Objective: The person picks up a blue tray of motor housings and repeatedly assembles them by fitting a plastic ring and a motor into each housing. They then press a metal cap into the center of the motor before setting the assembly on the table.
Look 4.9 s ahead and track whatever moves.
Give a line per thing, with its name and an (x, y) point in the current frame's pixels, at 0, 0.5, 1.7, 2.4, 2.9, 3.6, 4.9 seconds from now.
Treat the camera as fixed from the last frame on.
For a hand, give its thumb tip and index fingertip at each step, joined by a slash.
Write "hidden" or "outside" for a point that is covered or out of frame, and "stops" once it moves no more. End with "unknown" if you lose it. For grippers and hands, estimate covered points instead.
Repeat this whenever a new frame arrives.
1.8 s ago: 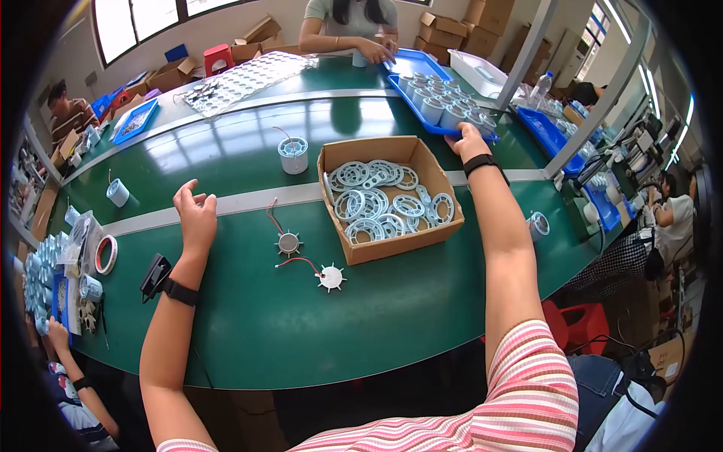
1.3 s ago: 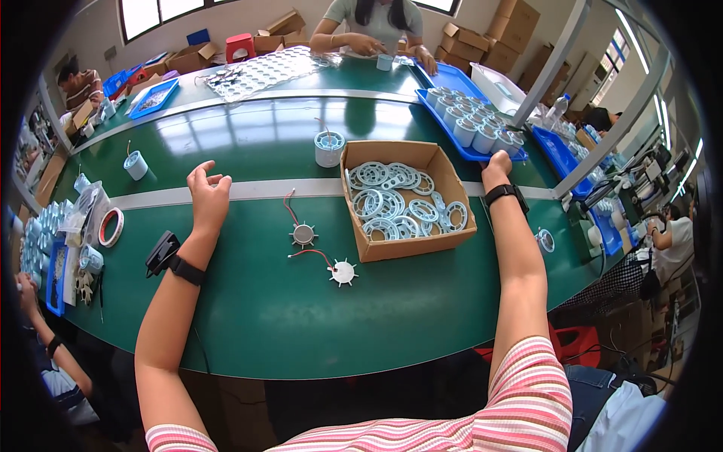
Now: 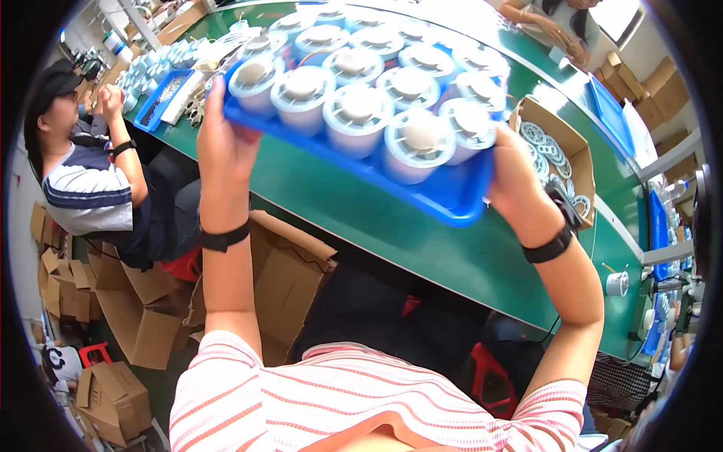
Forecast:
blue plastic tray: (367, 130) (339, 138) (368, 129) stops
pale blue motor housing: (417, 145) (359, 169) (348, 162) (473, 246) (466, 249) (483, 266) (552, 264)
pale blue motor housing: (465, 129) (398, 156) (399, 148) stops
pale blue motor housing: (477, 95) (412, 124) stops
pale blue motor housing: (408, 90) (359, 129) stops
pale blue motor housing: (357, 119) (322, 150) hidden (327, 143) stops
pale blue motor housing: (427, 63) (374, 103) (380, 100) stops
pale blue motor housing: (479, 62) (409, 95) (417, 94) stops
pale blue motor housing: (354, 68) (321, 114) (328, 107) stops
pale blue motor housing: (303, 97) (287, 133) hidden (295, 124) stops
pale blue motor housing: (255, 82) (256, 123) (268, 115) stops
pale blue motor housing: (376, 43) (337, 90) (346, 86) stops
pale blue motor housing: (321, 43) (299, 92) (313, 85) stops
pale blue motor housing: (263, 47) (258, 96) (276, 91) stops
pale blue motor housing: hidden (279, 76) (296, 70) stops
pale blue motor housing: hidden (334, 68) (351, 65) stops
pale blue motor housing: hidden (306, 63) (324, 59) stops
pale blue spoked plastic ring: hidden hidden hidden (532, 246) (513, 262) (489, 264) (561, 263)
left hand: (212, 80)/(241, 66) (225, 120)/(236, 115) (333, 181)/(348, 137) (463, 264)/(471, 226) (457, 282)/(476, 239) (467, 290)/(490, 253) (460, 249)/(488, 218)
right hand: (473, 118)/(451, 109) (424, 159)/(414, 147) (574, 188)/(574, 174) (520, 260)/(527, 244) (499, 288)/(512, 250) (476, 293)/(505, 225) (549, 274)/(565, 246)

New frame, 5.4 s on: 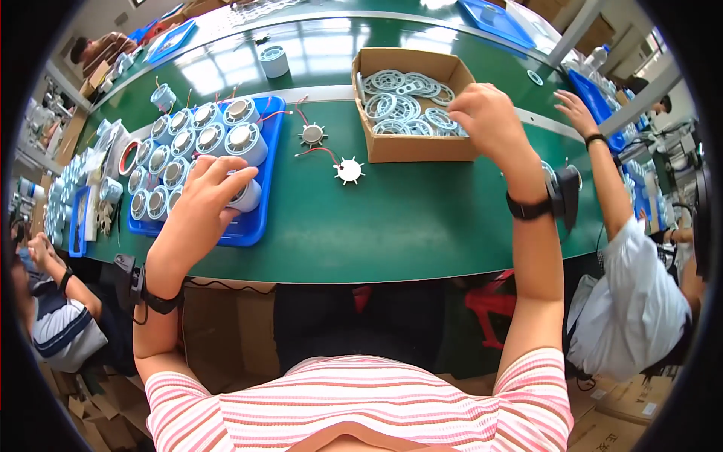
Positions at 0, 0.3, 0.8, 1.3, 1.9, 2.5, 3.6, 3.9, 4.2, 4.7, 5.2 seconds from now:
pale blue motor housing: (516, 187) (537, 179) stops
pale blue motor housing: (242, 192) (239, 168) (351, 230) (380, 235) (385, 237) (389, 239) (394, 248) (390, 249) (417, 229) (519, 172) (554, 168)
pale blue motor housing: (246, 144) (246, 144) (246, 144) (246, 144) (246, 144) (246, 144) (246, 144) (246, 144) (246, 144) (249, 154) (294, 179)
pale blue spoked plastic ring: (524, 182) (545, 175) stops
pale blue spoked plastic ring: hidden (444, 110) (430, 218) (402, 229) (387, 235) (390, 237) (393, 245) (390, 246) (419, 227) (525, 167) (558, 163)
left hand: (229, 206)/(251, 166) (235, 194)/(233, 138) (353, 259)/(360, 203) (385, 268)/(387, 216) (385, 258)/(400, 213) (379, 233)/(391, 221) (386, 239)/(399, 226) (385, 240)/(399, 225) (351, 222)/(348, 193) (227, 168)/(258, 133) (268, 211)/(285, 146)
right hand: (456, 113)/(453, 104) (450, 112)/(448, 103) (448, 222)/(447, 199) (406, 257)/(416, 190) (396, 268)/(391, 207) (398, 266)/(392, 211) (395, 278)/(397, 220) (393, 281)/(393, 223) (418, 248)/(410, 205) (509, 184)/(523, 154) (490, 120)/(502, 104)

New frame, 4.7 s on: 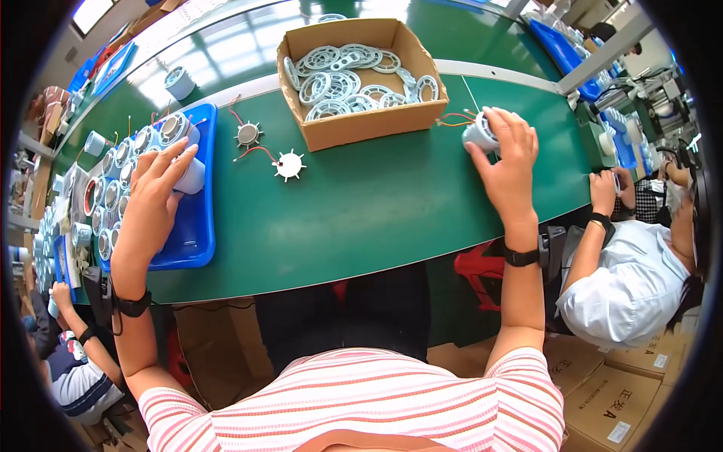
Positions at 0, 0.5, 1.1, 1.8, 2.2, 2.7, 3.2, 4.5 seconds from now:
pale blue motor housing: (482, 132) (524, 123) stops
pale blue motor housing: (186, 173) (216, 198) (290, 226) (287, 240) (296, 240) (343, 243) (353, 250) hidden
pale blue motor housing: (155, 202) (155, 202) (155, 202) (155, 202) (155, 202) (155, 202) (155, 202) (168, 215)
pale blue spoked plastic ring: (488, 127) (528, 119) stops
pale blue spoked plastic ring: (427, 89) (427, 89) (435, 90) (374, 209) (373, 210) (345, 243) (352, 249) hidden
left hand: (172, 191)/(192, 149) (210, 231)/(202, 165) (306, 245)/(288, 197) (305, 269)/(287, 210) (317, 273)/(303, 205) (341, 272)/(341, 211) (338, 273)/(346, 218) (172, 234)/(168, 187)
right hand: (474, 146)/(485, 111) (441, 80)/(453, 60) (434, 78)/(448, 81) (386, 234)/(374, 215) (378, 233)/(372, 184) (344, 268)/(330, 186) (356, 272)/(330, 212) (340, 80)/(350, 72)

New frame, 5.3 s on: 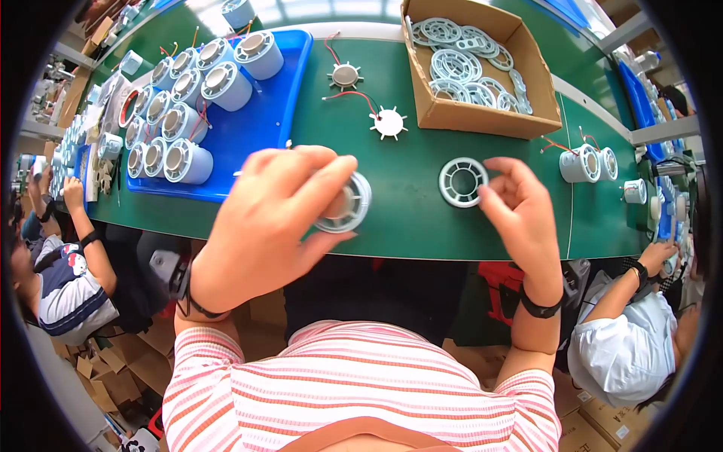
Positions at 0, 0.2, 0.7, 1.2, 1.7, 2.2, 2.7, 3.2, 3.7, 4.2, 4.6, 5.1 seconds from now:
pale blue motor housing: (341, 201) (373, 200) (416, 210) (423, 213) (424, 214) (495, 193) (531, 178) (562, 164) stops
pale blue motor housing: (188, 162) (188, 162) (188, 162) (188, 162) (188, 162) (188, 162) (199, 164) (248, 160) (377, 196) (422, 218) (424, 224) (440, 217)
pale blue spoked plastic ring: (463, 182) (459, 190) (437, 211) (428, 214) (428, 218) (508, 190) (541, 176) (571, 164) stops
pale blue spoked plastic ring: hidden hidden hidden hidden hidden hidden hidden (459, 205) (441, 201) (426, 219) (428, 225) (444, 216)
left hand: (320, 212)/(341, 150) (360, 231)/(382, 168) (414, 246)/(423, 176) (422, 240)/(433, 181) (420, 219)/(427, 189) (320, 187)/(315, 161) (190, 184)/(202, 135) (252, 179)/(249, 125) (368, 220)/(370, 165) (417, 249)/(429, 188) (419, 245)/(434, 195) (404, 211)/(407, 170)
right hand: (483, 193)/(484, 176) (483, 213)/(485, 185) (432, 238)/(452, 164) (414, 244)/(439, 175) (411, 248)/(440, 185) (488, 211)/(525, 166) (486, 83)/(492, 81) (471, 180)/(466, 165) (433, 224)/(445, 179) (420, 245)/(437, 162) (427, 251)/(434, 181) (441, 242)/(454, 178)

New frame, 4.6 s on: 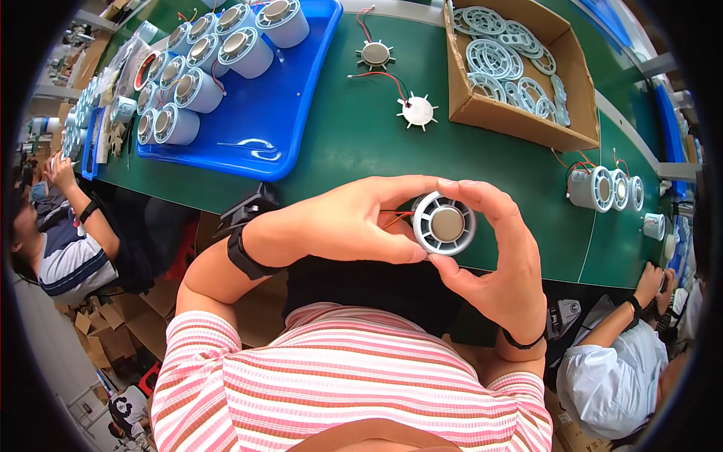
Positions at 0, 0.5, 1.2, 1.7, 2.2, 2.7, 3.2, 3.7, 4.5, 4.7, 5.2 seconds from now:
pale blue motor housing: (442, 224) (461, 217) (531, 190) (569, 174) (569, 174) (569, 174) (569, 174) (569, 174) (569, 174) hidden hidden
pale blue motor housing: (245, 53) (245, 53) (254, 72) (362, 208) (386, 201) (418, 200) (422, 202) (418, 204) (550, 169) (574, 170) (595, 179)
pale blue spoked plastic ring: (445, 225) (465, 216) (536, 190) (578, 173) (578, 173) (578, 173) (578, 173) (578, 173) (578, 173) hidden hidden
pale blue spoked plastic ring: hidden hidden hidden (492, 138) (457, 198) (444, 205) (429, 204) (418, 205) (555, 170) (582, 172) (603, 180)
left hand: (433, 247)/(457, 194) (423, 209)/(432, 163) (249, 95)/(253, 43) (346, 226)/(384, 178) (389, 241)/(403, 170) (412, 241)/(432, 172) (413, 227)/(431, 168) (410, 210)/(423, 167) (392, 211)/(403, 170) (401, 238)/(412, 214) (340, 190)/(346, 154)
right hand: (441, 253)/(460, 182) (457, 245)/(482, 182) (497, 76)/(498, 72) (495, 158)/(499, 147) (460, 218)/(455, 184) (425, 235)/(467, 160) (412, 229)/(444, 163) (402, 228)/(428, 166) (534, 181)/(569, 149) (561, 177)/(592, 152) (551, 146)/(563, 115)

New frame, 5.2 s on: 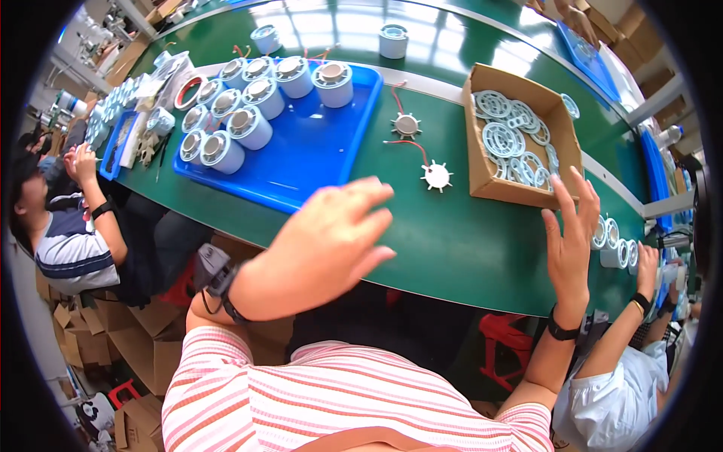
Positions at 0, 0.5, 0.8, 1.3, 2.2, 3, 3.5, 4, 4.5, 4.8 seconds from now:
pale blue motor housing: (588, 233) (604, 238) (604, 238) (604, 238) (604, 238) (604, 238) (604, 238) (604, 238) (604, 238) hidden
pale blue motor housing: (333, 84) (347, 85) (345, 79) (412, 265) (448, 272) (451, 279) (448, 279) (448, 276) (549, 251) (603, 234)
pale blue motor housing: (249, 127) (249, 127) (249, 127) (249, 127) (249, 127) (249, 127) (249, 127) (249, 127) (249, 127) (270, 135)
pale blue spoked plastic ring: (595, 233) (612, 237) (612, 237) (612, 237) (612, 237) (612, 237) (612, 237) (612, 237) (612, 237) hidden
pale blue spoked plastic ring: hidden hidden hidden (480, 242) (453, 272) (453, 278) (450, 280) (450, 276) (559, 250) (608, 234)
cardboard box of plastic rings: (521, 137) (521, 137) (510, 135) (500, 144) stops
left hand: (373, 242)/(384, 210) (341, 99)/(365, 62) (343, 98)/(357, 56) (403, 293)/(429, 238) (438, 303)/(458, 249) (443, 306)/(467, 254) (444, 272)/(457, 253) (442, 265)/(453, 251) (269, 139)/(262, 103) (257, 155)/(267, 108)
right hand: (550, 208)/(561, 180) (539, 177)/(537, 167) (483, 117)/(473, 107) (503, 252)/(500, 246) (442, 305)/(468, 240) (444, 309)/(463, 261) (440, 311)/(459, 258) (437, 310)/(454, 250) (546, 265)/(557, 230) (534, 171)/(535, 162)

